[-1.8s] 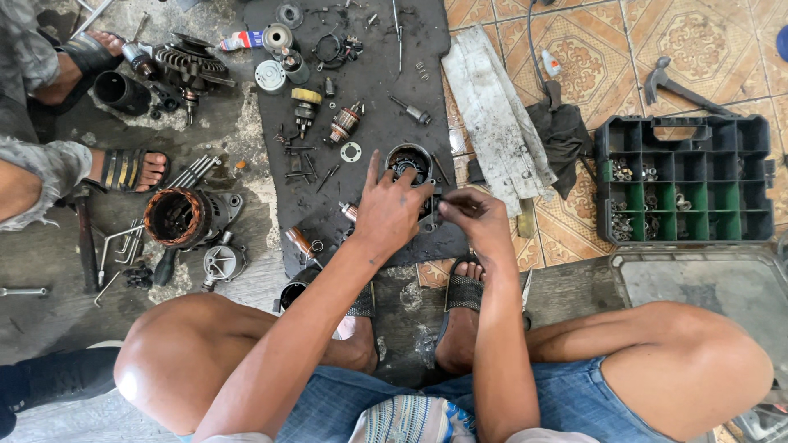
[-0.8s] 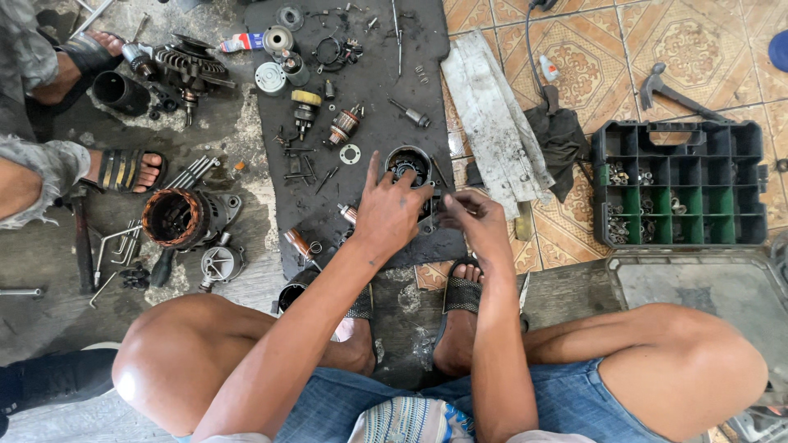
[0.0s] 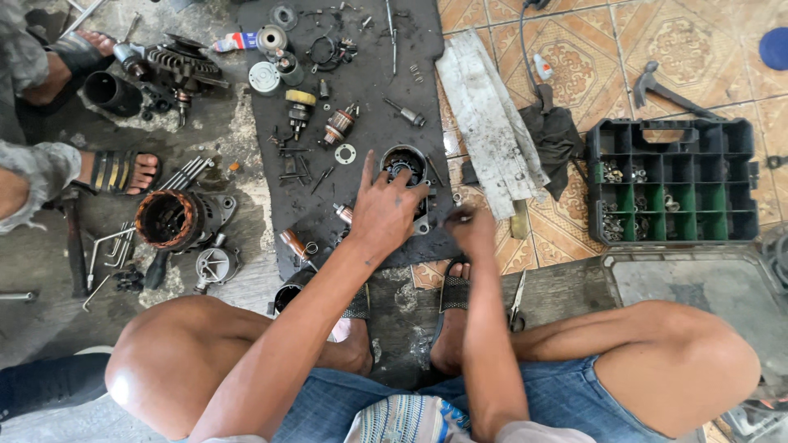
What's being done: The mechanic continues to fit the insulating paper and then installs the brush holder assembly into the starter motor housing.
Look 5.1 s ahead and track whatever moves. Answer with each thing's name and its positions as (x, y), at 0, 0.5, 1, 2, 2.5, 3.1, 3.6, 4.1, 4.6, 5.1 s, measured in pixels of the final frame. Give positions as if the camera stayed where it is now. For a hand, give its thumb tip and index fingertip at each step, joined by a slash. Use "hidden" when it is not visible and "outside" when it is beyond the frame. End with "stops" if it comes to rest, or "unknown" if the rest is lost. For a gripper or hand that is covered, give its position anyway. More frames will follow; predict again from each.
right hand: (445, 224)/(446, 218) (436, 198)/(438, 203) (463, 203)/(462, 189) (431, 208)/(435, 200) (430, 238)/(435, 231) (449, 205)/(454, 197) (436, 213)/(440, 200) (435, 203)/(433, 200) (442, 207)/(439, 204) (439, 201)/(432, 216)

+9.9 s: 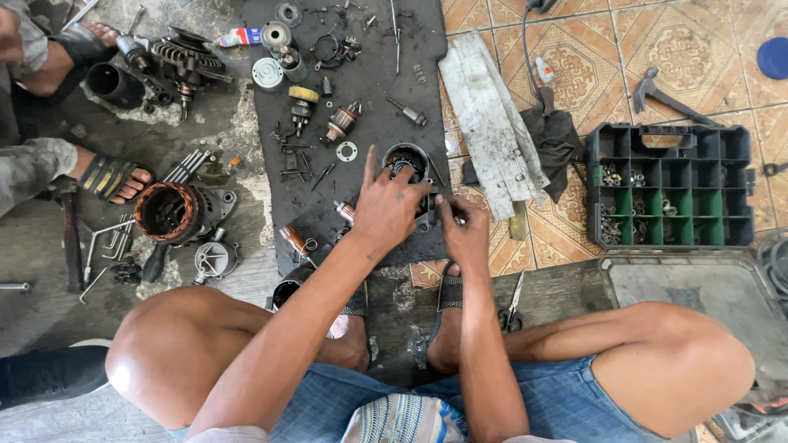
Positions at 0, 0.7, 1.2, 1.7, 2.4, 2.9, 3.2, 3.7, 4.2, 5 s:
left hand: (411, 202)/(424, 194) (412, 207)/(418, 199) (414, 208)/(418, 200) (412, 206)/(419, 199) (412, 205)/(420, 197) (411, 205)/(421, 197) (412, 202)/(422, 196) (417, 208)/(416, 204) stops

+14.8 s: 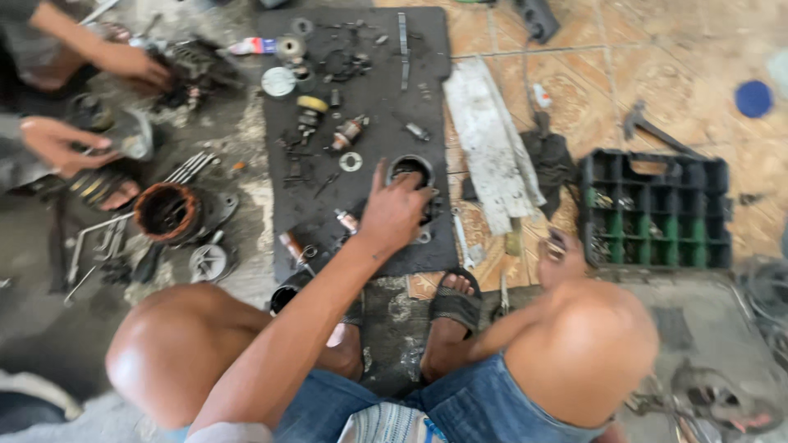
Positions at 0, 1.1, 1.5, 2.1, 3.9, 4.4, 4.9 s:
right hand: (539, 241)/(549, 229) (436, 223)/(443, 206) (435, 220)/(441, 206) (425, 221)/(427, 202) (420, 228)/(417, 202) (431, 222)/(428, 195) (551, 228)/(535, 145)

